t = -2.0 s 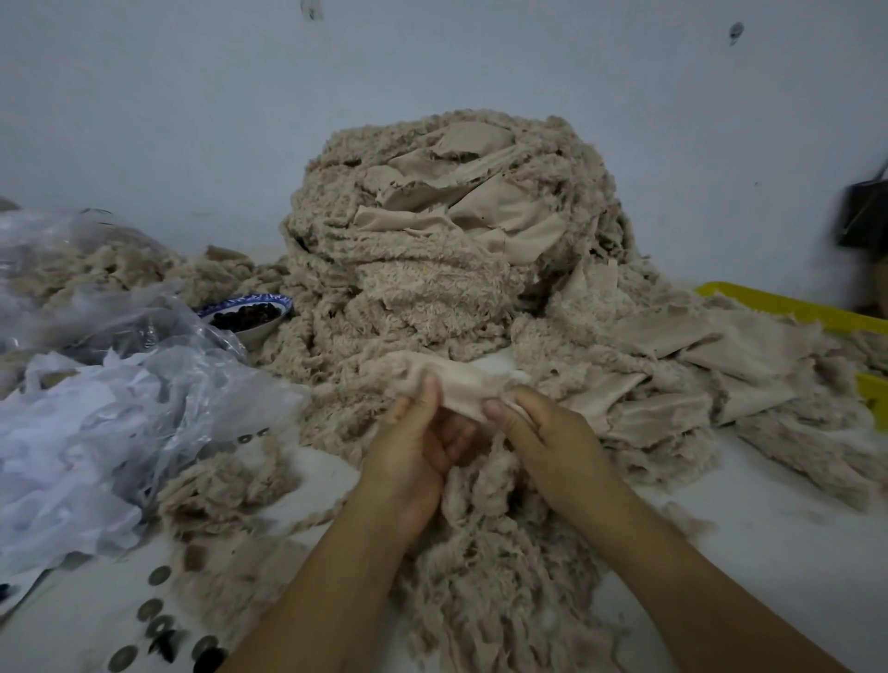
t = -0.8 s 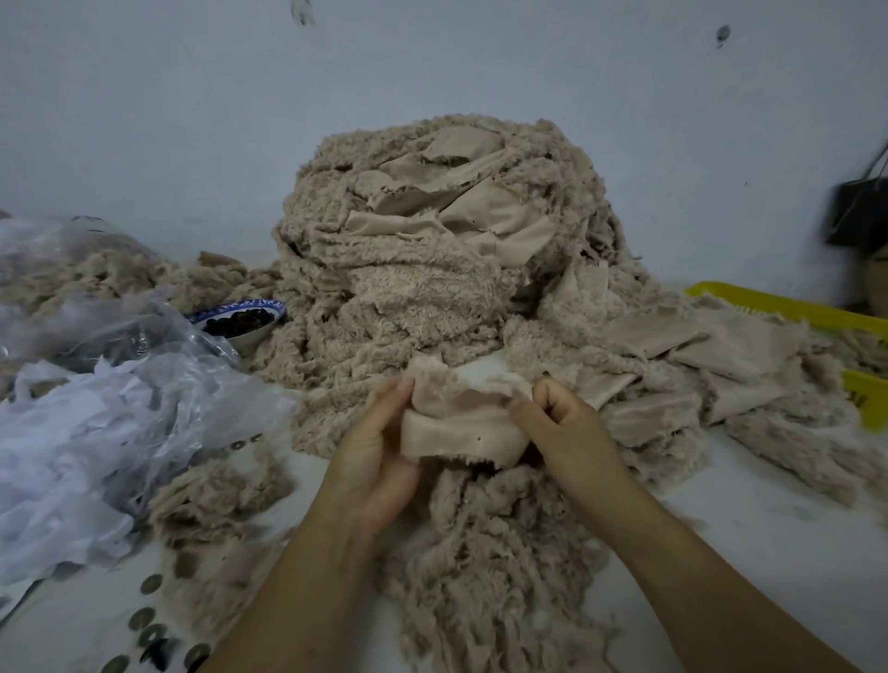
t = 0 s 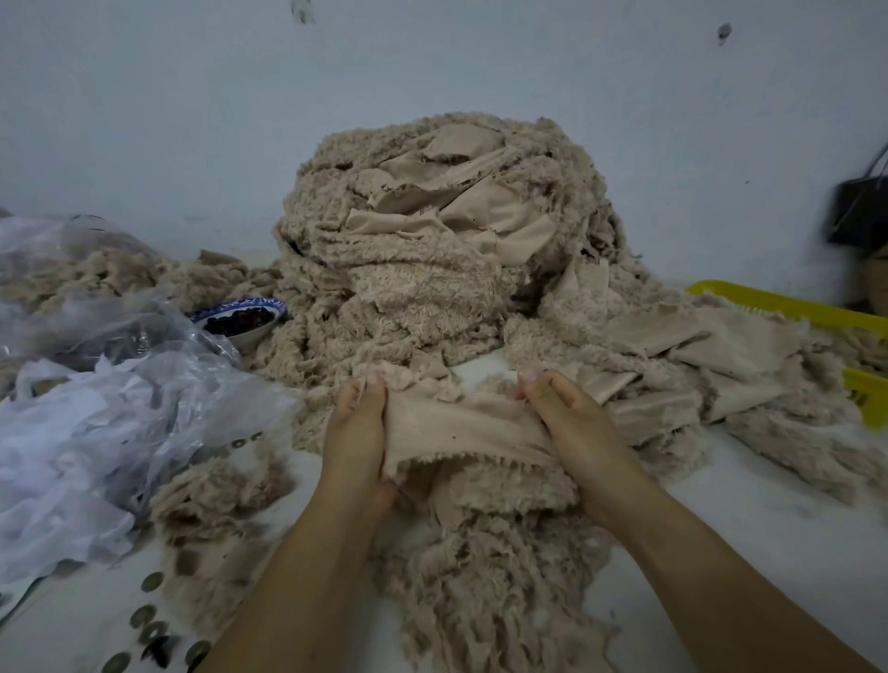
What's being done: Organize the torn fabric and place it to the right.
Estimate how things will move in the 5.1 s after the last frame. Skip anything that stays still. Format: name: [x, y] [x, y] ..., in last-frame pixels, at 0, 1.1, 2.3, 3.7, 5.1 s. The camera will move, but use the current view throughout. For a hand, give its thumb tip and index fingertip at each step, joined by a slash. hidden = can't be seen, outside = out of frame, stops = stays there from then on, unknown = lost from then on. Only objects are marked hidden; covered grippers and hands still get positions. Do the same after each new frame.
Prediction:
beige plush fabric piece: [465, 437] [496, 428] [701, 349] stops
beige plush fabric piece: hidden hidden [472, 460] [479, 387] [490, 461]
left hand: [373, 375]/[359, 372] [459, 379]/[472, 382] [461, 433]/[461, 445] [438, 375]/[483, 382] [503, 402]/[520, 433]
right hand: [525, 371]/[507, 406] [533, 366]/[539, 413] [477, 435]/[478, 404] [461, 411]/[472, 413] [516, 372]/[496, 387]

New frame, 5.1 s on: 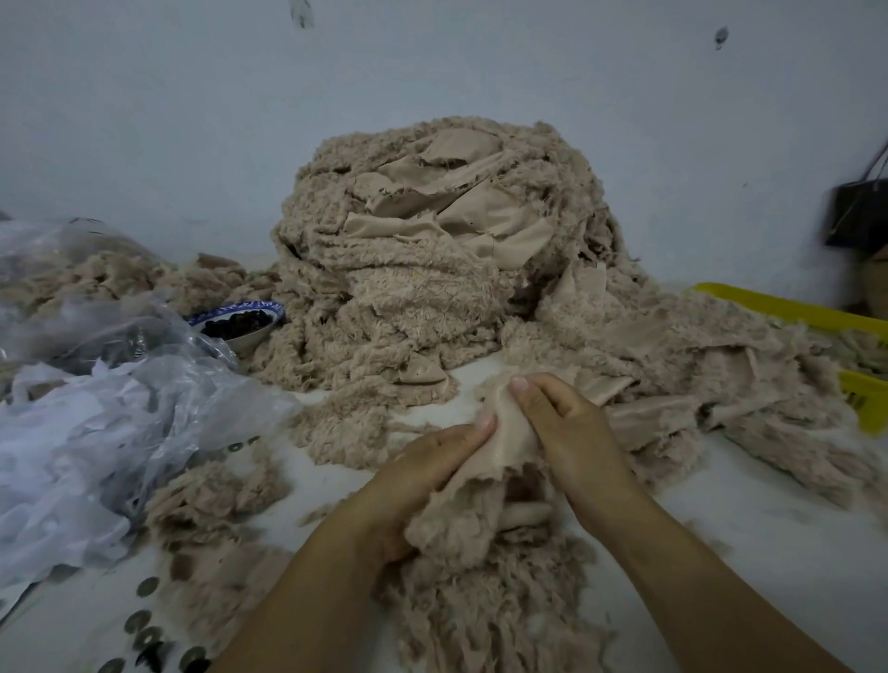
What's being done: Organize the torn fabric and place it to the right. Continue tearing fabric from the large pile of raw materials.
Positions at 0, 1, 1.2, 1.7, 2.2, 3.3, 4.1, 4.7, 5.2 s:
beige plush fabric piece: [486, 465] [461, 440] [452, 434] [473, 459] [480, 443] [465, 424] [469, 411] [448, 409] [440, 429]
left hand: [499, 406]/[516, 437] [448, 397]/[439, 397] [428, 390]/[418, 397] [474, 416]/[472, 373] [489, 413]/[484, 422] [454, 393]/[435, 353] [384, 389]/[381, 396] [393, 385]/[410, 382] [379, 371]/[416, 381]
right hand: [511, 376]/[492, 391] [511, 382]/[519, 434] [504, 387]/[506, 417] [530, 370]/[491, 392] [494, 396]/[504, 427] [524, 371]/[507, 372] [549, 365]/[506, 378] [506, 395]/[519, 367] [475, 409]/[470, 442]

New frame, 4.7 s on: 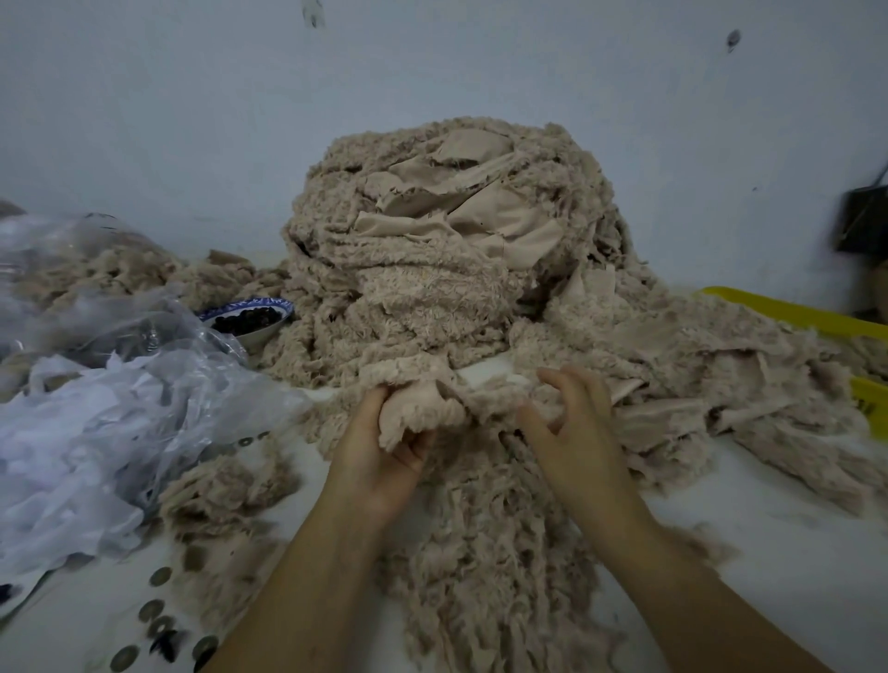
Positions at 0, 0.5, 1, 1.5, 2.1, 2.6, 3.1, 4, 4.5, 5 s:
beige plush fabric piece: [458, 407] [449, 427] [494, 426] [510, 405] [494, 436] [515, 441] [505, 429] [491, 433] [472, 422] [472, 438]
left hand: [403, 382]/[420, 379] [390, 368]/[426, 378] [494, 392]/[491, 394] [513, 402]/[501, 389] [476, 391]/[511, 396] [531, 403]/[521, 400] [443, 384]/[479, 408] [384, 377]/[416, 397] [428, 371]/[455, 379] [453, 385]/[483, 388]
right hand: [516, 394]/[528, 366] [485, 407]/[480, 440] [510, 378]/[497, 406] [547, 357]/[527, 383] [502, 381]/[482, 393] [528, 372]/[517, 406] [537, 363]/[528, 408] [523, 373]/[517, 423] [540, 364]/[516, 417] [486, 399]/[486, 422]

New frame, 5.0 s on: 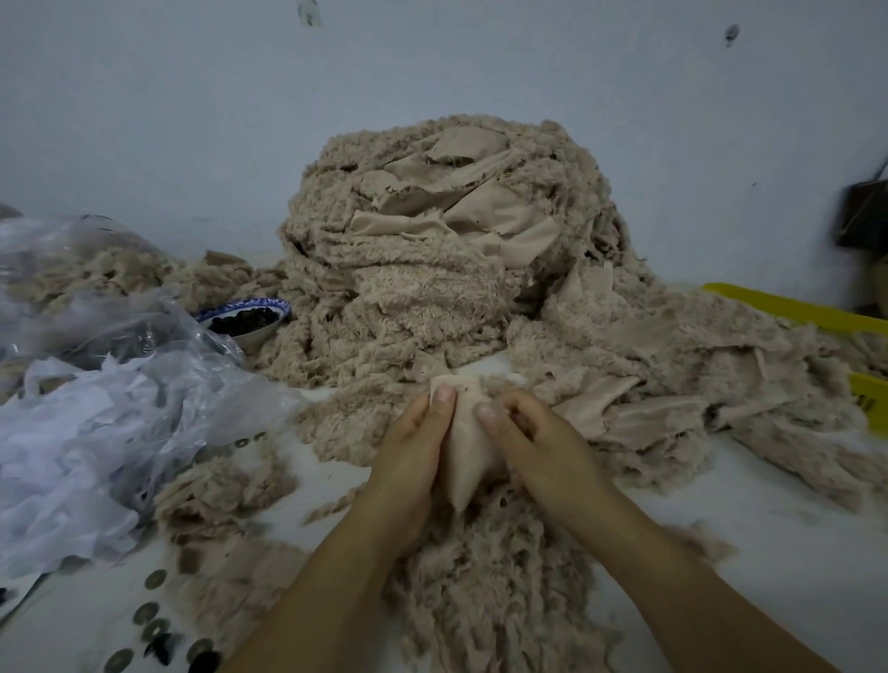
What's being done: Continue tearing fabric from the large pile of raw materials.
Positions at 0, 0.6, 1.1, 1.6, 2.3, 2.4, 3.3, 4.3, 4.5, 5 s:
beige plush fabric piece: [468, 437] [442, 470] [499, 432] [411, 404] [443, 398] [451, 402] [470, 453] [667, 323] stops
beige plush fabric piece: hidden hidden hidden hidden hidden hidden hidden [486, 423] [505, 413] [498, 401]
left hand: [448, 384]/[478, 387] [466, 411]/[486, 424] [503, 404]/[493, 428] [366, 369]/[397, 363] [390, 361]/[424, 352] [403, 362]/[436, 356] [431, 373]/[466, 372] [466, 398]/[468, 416] [478, 446]/[484, 420] [467, 410]/[487, 392]
right hand: [481, 398]/[481, 421] [471, 436]/[477, 365] [523, 377]/[496, 389] [473, 428]/[472, 473] [531, 403]/[531, 440] [538, 407]/[542, 434] [488, 404]/[495, 434] [501, 394]/[495, 411] [526, 377]/[515, 386] [528, 371]/[488, 377]

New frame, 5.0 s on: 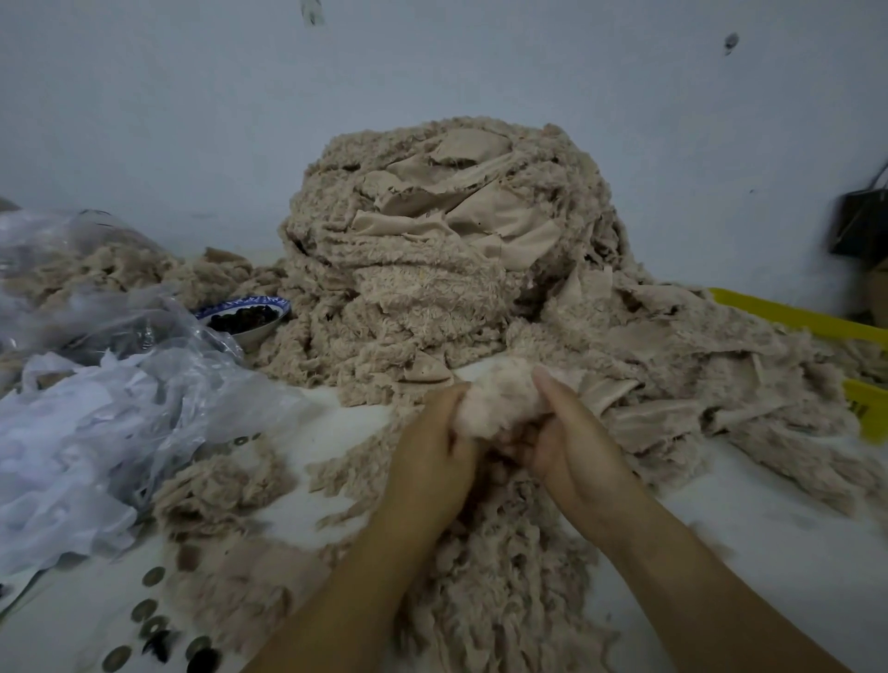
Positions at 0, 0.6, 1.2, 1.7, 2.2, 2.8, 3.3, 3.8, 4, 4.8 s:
beige plush fabric piece: [499, 402] [482, 426] [501, 448] [479, 433] [444, 401] [500, 425] [446, 419] [438, 404] [454, 412] [342, 395]
left hand: [468, 411]/[488, 393] [481, 408]/[492, 475] [492, 413]/[503, 428] [454, 382]/[485, 399] [380, 367]/[459, 365] [477, 390]/[498, 439] [398, 371]/[449, 373] [444, 389]/[465, 376] [453, 417]/[469, 396] [364, 368]/[373, 359]
right hand: [530, 373]/[490, 379] [486, 412]/[470, 414] [510, 385]/[495, 407] [490, 393]/[476, 395] [465, 433]/[445, 430] [538, 369]/[509, 383] [582, 366]/[548, 375] [491, 395]/[477, 376] [456, 431]/[452, 423] [582, 387]/[577, 405]

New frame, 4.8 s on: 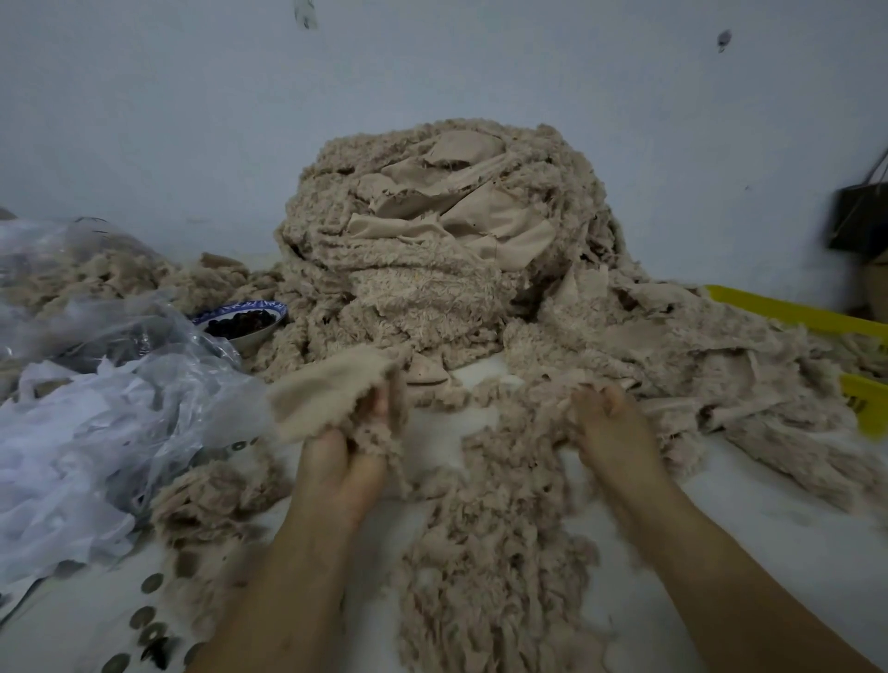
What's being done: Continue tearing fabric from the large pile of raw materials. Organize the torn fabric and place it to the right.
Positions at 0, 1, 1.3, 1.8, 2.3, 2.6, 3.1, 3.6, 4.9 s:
beige plush fabric piece: [337, 398] [601, 316] stops
beige plush fabric piece: hidden hidden [494, 491] [514, 459] [518, 484] [452, 418] [446, 432] [450, 436] [443, 404]
left hand: [360, 371]/[369, 362] [454, 401]/[462, 414] [461, 436]/[466, 445] [361, 392]/[369, 390] [521, 537]/[509, 511] [427, 398]/[444, 416] [392, 396]/[418, 382] [436, 403]/[464, 402] [347, 378]/[373, 385]
right hand: [577, 386]/[573, 404] [576, 355]/[557, 345] [483, 424]/[473, 414] [548, 396]/[554, 420] [536, 404]/[522, 391] [490, 410]/[483, 403] [520, 399]/[508, 410] [472, 429]/[470, 411] [519, 406]/[526, 428]

